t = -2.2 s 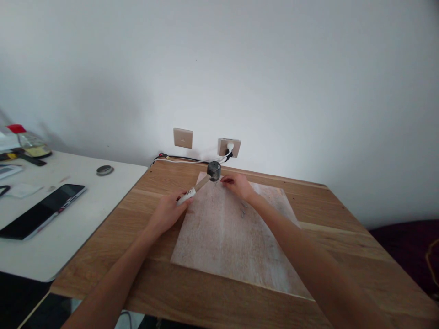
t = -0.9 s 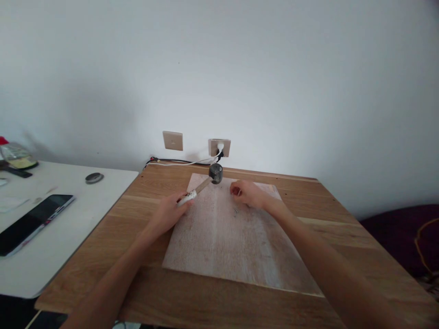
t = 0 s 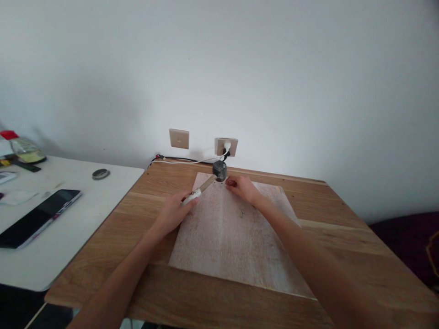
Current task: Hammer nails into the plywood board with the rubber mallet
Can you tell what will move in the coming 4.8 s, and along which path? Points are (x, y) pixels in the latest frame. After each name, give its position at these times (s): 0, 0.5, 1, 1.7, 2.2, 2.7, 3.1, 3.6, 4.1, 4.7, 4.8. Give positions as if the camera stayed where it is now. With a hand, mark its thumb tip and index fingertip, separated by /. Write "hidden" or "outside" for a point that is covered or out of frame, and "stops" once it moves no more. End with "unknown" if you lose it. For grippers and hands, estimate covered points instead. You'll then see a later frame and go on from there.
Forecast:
rubber mallet with white handle: (204, 186) (214, 189) (215, 188) (213, 188) (220, 189) (222, 187) (218, 187) (217, 187) (230, 189) (227, 187) (226, 186)
left hand: (197, 198)/(197, 197) (204, 200)/(205, 197) (205, 200)/(205, 198) (204, 200)/(204, 198) (210, 199)/(210, 198) (214, 197)/(211, 198) (211, 197)/(209, 198) (210, 197)/(208, 198) (224, 198)/(221, 201) (220, 196)/(217, 198) (220, 195)/(216, 198)
right hand: (229, 187)/(225, 186) (238, 185)/(236, 181) (259, 205)/(253, 205) (239, 188)/(232, 187) (235, 190)/(235, 181) (256, 201)/(253, 203) (248, 191)/(244, 192) (242, 188)/(240, 190) (254, 196)/(252, 195) (254, 202)/(247, 200) (258, 197)/(251, 195)

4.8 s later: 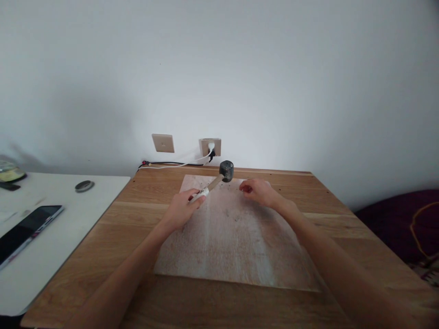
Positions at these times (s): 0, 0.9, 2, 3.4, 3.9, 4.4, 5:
rubber mallet with white handle: (211, 186) (225, 191) (222, 190) (223, 184) (219, 185) (223, 187) (226, 188)
left hand: (204, 197)/(203, 199) (216, 200)/(216, 202) (215, 199)/(213, 202) (219, 194)/(217, 195) (214, 195)/(212, 197) (217, 197)/(216, 199) (219, 198)/(217, 201)
right hand: (245, 194)/(239, 194) (243, 191)/(243, 185) (249, 189)/(244, 189) (234, 210)/(228, 212) (247, 192)/(242, 192) (257, 189)/(252, 189) (257, 190)/(253, 190)

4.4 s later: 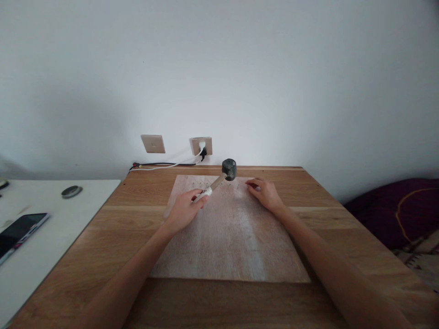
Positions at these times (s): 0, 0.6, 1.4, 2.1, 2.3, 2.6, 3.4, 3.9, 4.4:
rubber mallet with white handle: (214, 186) (217, 187) (238, 190) (244, 215) (244, 218) (242, 215) stops
plywood board: (218, 225) (218, 225) (218, 225) (218, 225) (218, 225) (216, 224) (287, 220) (263, 219) (219, 219)
left hand: (208, 196)/(207, 198) (210, 197)/(209, 200) (229, 200)/(226, 205) (222, 229)/(227, 217) (218, 231)/(221, 221) (165, 223)/(165, 219) (253, 257)/(256, 241) (220, 245)/(223, 234) (167, 245)/(173, 235)
right hand: (249, 186)/(244, 186) (249, 187)/(245, 187) (258, 192)/(257, 184) (286, 206)/(284, 199) (285, 231)/(278, 224) (273, 272)/(267, 255) (378, 265)/(365, 248) (355, 268)/(328, 252) (262, 235)/(260, 215)

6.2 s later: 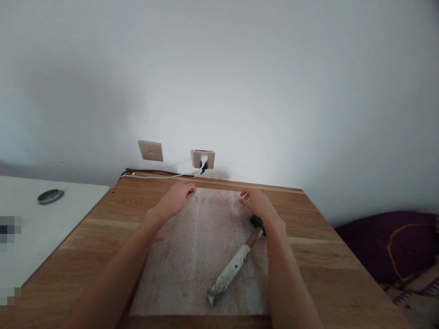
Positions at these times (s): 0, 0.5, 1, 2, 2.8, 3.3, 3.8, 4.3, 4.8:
right hand: (240, 198)/(240, 196) (246, 201)/(241, 197) (244, 199)/(244, 198) (238, 193)/(237, 192) (237, 199)/(233, 200) (235, 193)/(234, 193) (228, 192)/(230, 196) (225, 190)/(227, 194) (218, 194)/(223, 199)

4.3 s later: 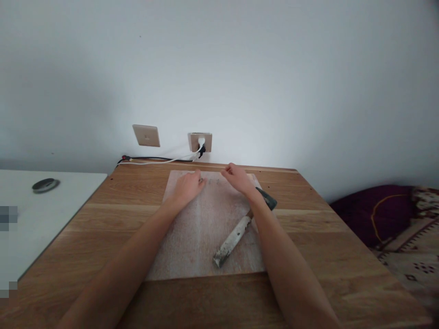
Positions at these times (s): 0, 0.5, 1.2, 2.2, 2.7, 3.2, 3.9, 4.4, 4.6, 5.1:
bunch of small metal nails: hidden hidden (194, 176) (194, 176) (194, 178) (202, 182) (210, 188) (197, 175) (190, 171) (199, 182)
left hand: (204, 181)/(201, 183) (202, 173)/(199, 178) (195, 168)/(197, 164) (194, 168)/(195, 164) (196, 169)/(197, 165) (204, 171)/(203, 168) (214, 175)/(213, 173) (199, 165)/(201, 155) (196, 166)/(197, 155) (206, 178)/(209, 167)
right hand: (223, 171)/(226, 174) (217, 175)/(222, 179) (218, 162)/(217, 171) (211, 180)/(212, 181) (210, 181)/(211, 181) (209, 171)/(209, 174) (207, 156)/(206, 167) (229, 140)/(224, 150) (233, 139)/(228, 148) (231, 143)/(227, 150)

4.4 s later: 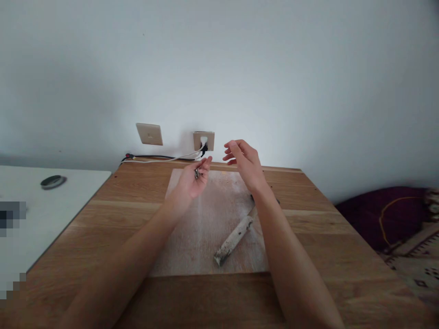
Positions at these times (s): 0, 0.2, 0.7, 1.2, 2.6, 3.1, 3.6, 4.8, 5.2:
bunch of small metal nails: (198, 174) (190, 170) (199, 181) (200, 182) (196, 179) (202, 182) (207, 186) (213, 194) (214, 195)
left hand: (200, 164)/(201, 154) (197, 165)/(198, 154) (207, 177)/(209, 166) (203, 170)/(200, 167) (199, 163)/(200, 163) unknown
right hand: (229, 139)/(225, 149) (233, 138)/(228, 147) (231, 142)/(227, 148) (229, 145)/(226, 150) (205, 174)/(196, 178) (200, 184)/(195, 182) (208, 178)/(203, 177) (216, 168)/(213, 165) (215, 170)/(213, 165)

